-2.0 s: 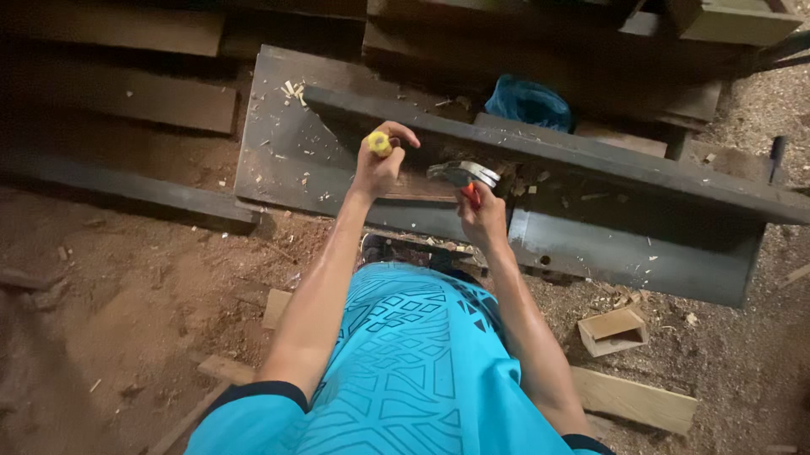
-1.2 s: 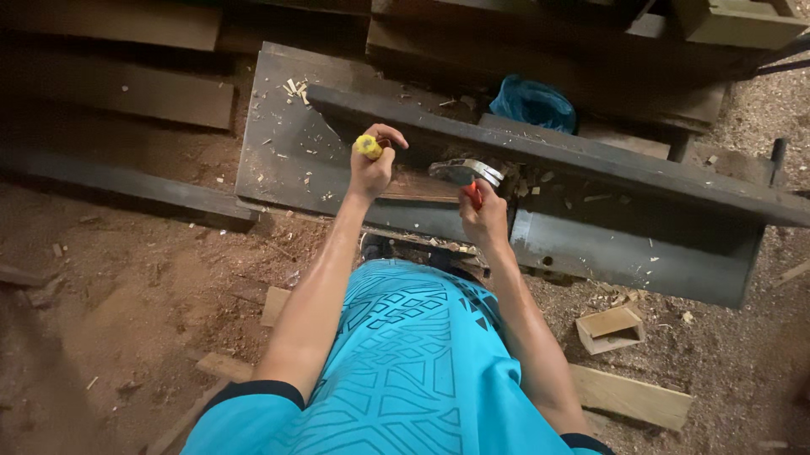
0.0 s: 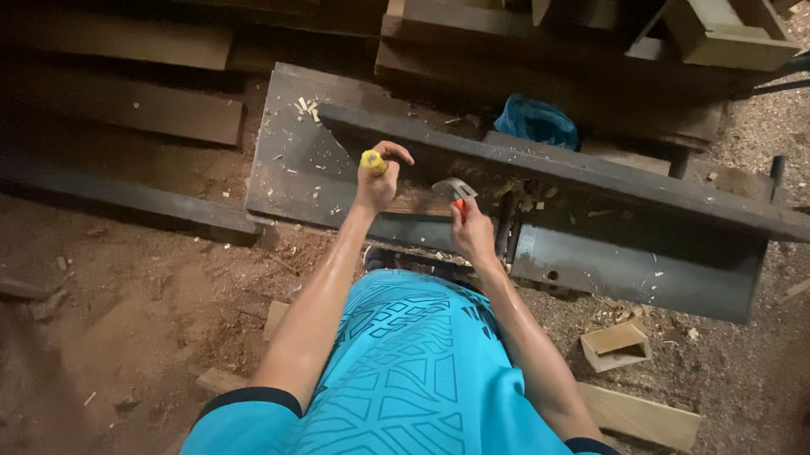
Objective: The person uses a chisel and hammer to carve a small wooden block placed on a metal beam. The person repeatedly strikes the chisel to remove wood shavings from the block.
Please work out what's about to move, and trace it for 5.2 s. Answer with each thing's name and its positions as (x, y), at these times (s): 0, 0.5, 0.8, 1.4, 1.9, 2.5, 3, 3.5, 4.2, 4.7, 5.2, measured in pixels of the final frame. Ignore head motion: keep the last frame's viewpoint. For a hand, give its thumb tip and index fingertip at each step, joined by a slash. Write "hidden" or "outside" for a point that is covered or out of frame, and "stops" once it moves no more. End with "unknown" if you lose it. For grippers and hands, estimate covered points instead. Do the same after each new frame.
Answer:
yellow-handled chisel: (373, 163) (390, 155) (387, 153) (378, 154) (381, 152) (380, 155) (387, 157) (379, 157) (368, 160) (353, 157) (393, 170)
left hand: (393, 163)/(403, 157) (410, 157)/(418, 151) (404, 154)/(410, 151) (399, 154)/(405, 151) (398, 152)/(404, 150) (399, 157)/(407, 151) (401, 161)/(409, 158) (397, 158)/(403, 154) (391, 167)/(397, 156) (377, 156)/(380, 151) (410, 167)/(415, 165)

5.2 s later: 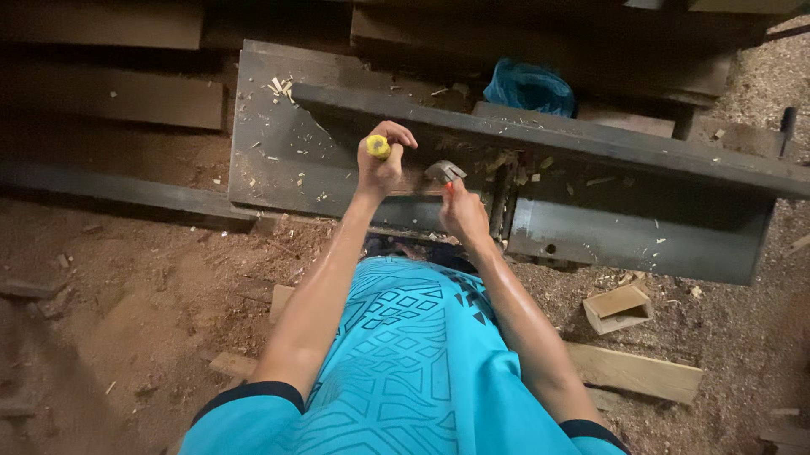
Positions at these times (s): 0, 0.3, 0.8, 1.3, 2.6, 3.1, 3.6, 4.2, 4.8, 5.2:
yellow-handled chisel: (380, 148) (384, 147) (425, 171) (421, 157) (407, 162) (413, 164) (410, 157) (411, 163) (412, 157) (431, 156)
claw hammer: (449, 181) (448, 179) (501, 169) (480, 172) (449, 170) (478, 181) (493, 176) (462, 174) (477, 164) (527, 164)
left hand: (398, 144)/(403, 141) (399, 146)/(408, 148) (437, 164)/(440, 161) (441, 149)/(421, 160) (433, 155)/(425, 122) (423, 153)/(428, 125) (418, 151)/(423, 118) (423, 155)/(427, 122) (431, 146)/(426, 117) (435, 155)/(440, 119)
right hand: (445, 190)/(451, 185) (444, 192)/(451, 186) (488, 173)/(484, 186) (474, 185)/(475, 188) (445, 187)/(451, 192) (460, 183)/(460, 197) (474, 178)/(467, 180) (451, 182)/(455, 184) (466, 173)/(474, 178) (505, 170)/(505, 170)

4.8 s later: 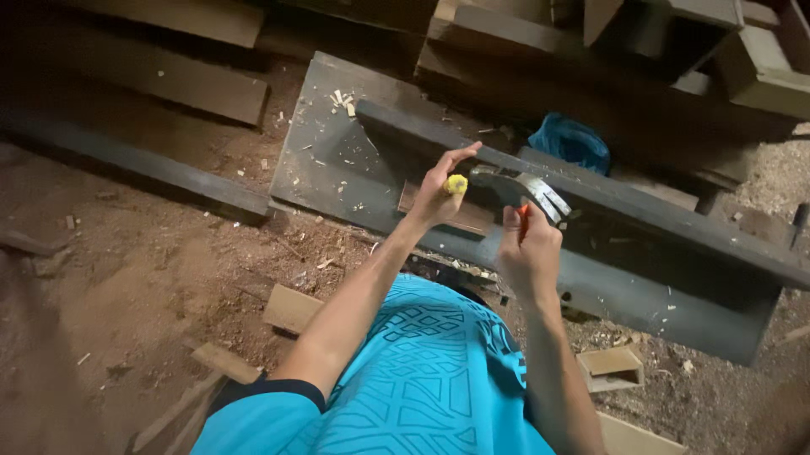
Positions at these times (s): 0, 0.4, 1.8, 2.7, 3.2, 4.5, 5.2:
yellow-handled chisel: (453, 185) (469, 187) (478, 192) (476, 198) (474, 212) (479, 216) (489, 228)
claw hammer: (520, 202) (575, 209) (562, 214) (567, 210) (544, 227) (535, 230) (537, 232)
left hand: (473, 178)/(474, 151) (473, 187)/(486, 156) (480, 186)/(489, 155) (479, 197)/(489, 168) (478, 215)/(496, 186) (485, 217)/(501, 198) (493, 224)/(511, 214)
right hand: (510, 208)/(514, 215) (554, 211)/(551, 212) (553, 222)/(545, 213) (558, 218)/(545, 226) (532, 229)/(525, 233) (526, 234)/(517, 245) (524, 235)/(516, 246)

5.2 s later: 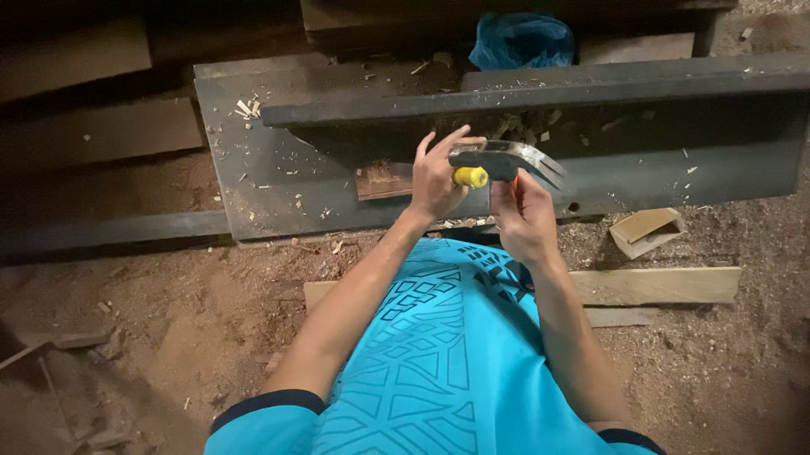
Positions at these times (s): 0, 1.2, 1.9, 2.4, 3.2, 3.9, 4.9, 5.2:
yellow-handled chisel: (466, 177) (436, 169) (423, 159) (424, 159) (413, 157) (411, 154) (402, 159) (409, 176)
claw hammer: (508, 173) (542, 184) (559, 179) (497, 172) (584, 170) (471, 168) (482, 145) (449, 139)
small reddish wooden block: (394, 181) (394, 181) (394, 181) (394, 181) (394, 181) (394, 181) (394, 181) (343, 166)
left hand: (470, 170)/(483, 154) (441, 166)/(454, 160) (430, 153)/(444, 147) (430, 150)/(440, 141) (418, 149)/(432, 138) (422, 147)/(434, 135) (408, 150)/(418, 143) (412, 164)/(410, 161)
right hand: (494, 182)/(491, 195) (517, 193)/(510, 195) (527, 184)/(516, 198) (499, 184)/(498, 184) (568, 189)/(558, 197) (464, 174)/(467, 175) (471, 155)/(470, 165) (435, 144)/(445, 154)

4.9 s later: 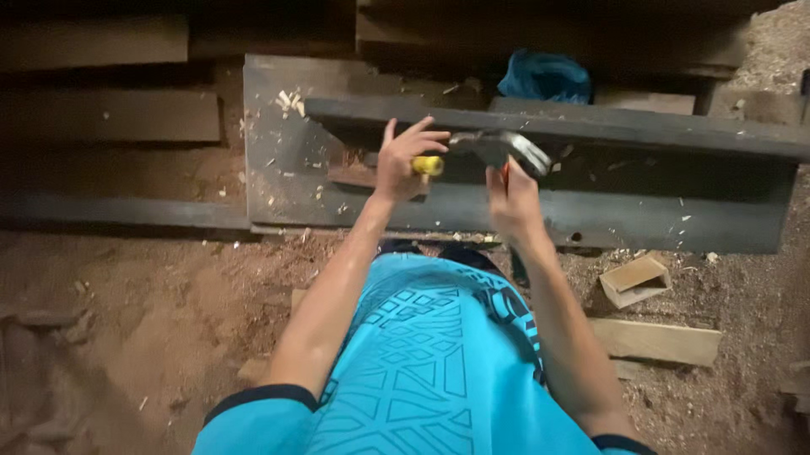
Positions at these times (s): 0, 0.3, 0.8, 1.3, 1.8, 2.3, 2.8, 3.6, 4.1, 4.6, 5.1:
yellow-handled chisel: (421, 164) (425, 182) (417, 185) (446, 189) (446, 190) (440, 169) (430, 169) (437, 173) (445, 176) (438, 172) (437, 171)
claw hammer: (501, 161) (465, 153) (425, 158) (478, 171) (504, 182) (560, 192) (493, 189) (550, 183) (585, 192) (587, 197) (503, 190)
small reddish wooden block: (364, 172) (363, 161) (360, 159) (407, 172) (370, 173) stops
left hand: (428, 157)/(440, 151) (429, 170)/(429, 167) (433, 175)/(423, 175) (460, 169)/(451, 178) (459, 177)/(449, 184) (449, 157)/(437, 171) (439, 163)/(432, 170) (446, 161)/(438, 171) (452, 171)/(444, 176) (443, 160)/(433, 173) (450, 165)/(441, 172)
right hand: (490, 168)/(486, 178) (452, 156)/(460, 166) (425, 174)/(427, 162) (467, 187)/(468, 168) (495, 184)/(489, 186) (544, 196)/(532, 203) (492, 196)/(494, 210) (533, 188)/(517, 194) (570, 208)/(564, 221) (549, 205)/(540, 214) (507, 201)/(508, 212)

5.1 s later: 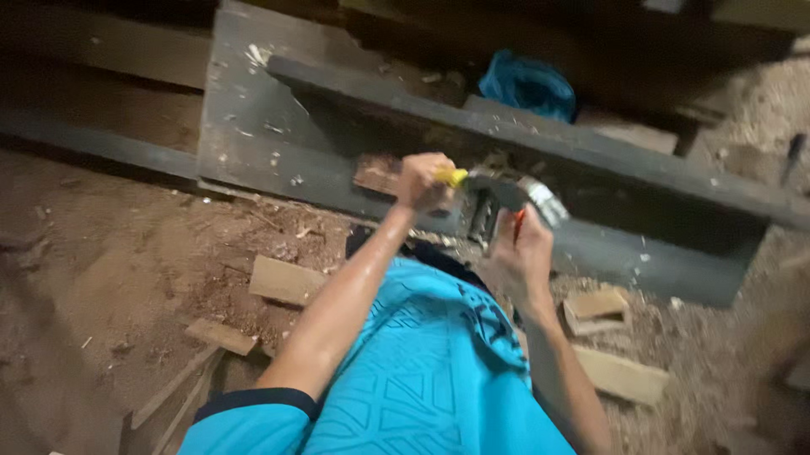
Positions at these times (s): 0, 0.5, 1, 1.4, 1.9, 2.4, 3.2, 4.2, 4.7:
yellow-handled chisel: (445, 176) (447, 175) (437, 168) (438, 173) (450, 205) (467, 217) (462, 196) (461, 186) (460, 184)
claw hammer: (514, 207) (590, 228) (506, 198) (515, 204) (440, 167) (458, 179) (456, 178) (595, 226) (525, 223)
left hand: (460, 173)/(450, 178) (454, 166)/(438, 177) (451, 178)/(442, 176) (448, 170)/(441, 175) (455, 204)/(449, 195) (475, 209)/(466, 206) (467, 179)/(461, 189) (465, 186)/(460, 189) (468, 185)/(462, 186)
right hand: (517, 219)/(515, 230) (549, 229)/(543, 234) (502, 222)/(502, 226) (499, 209)/(493, 215) (436, 182)/(440, 166) (454, 197)/(457, 180) (455, 206)/(458, 190) (578, 230)/(556, 237) (531, 226)/(530, 224)

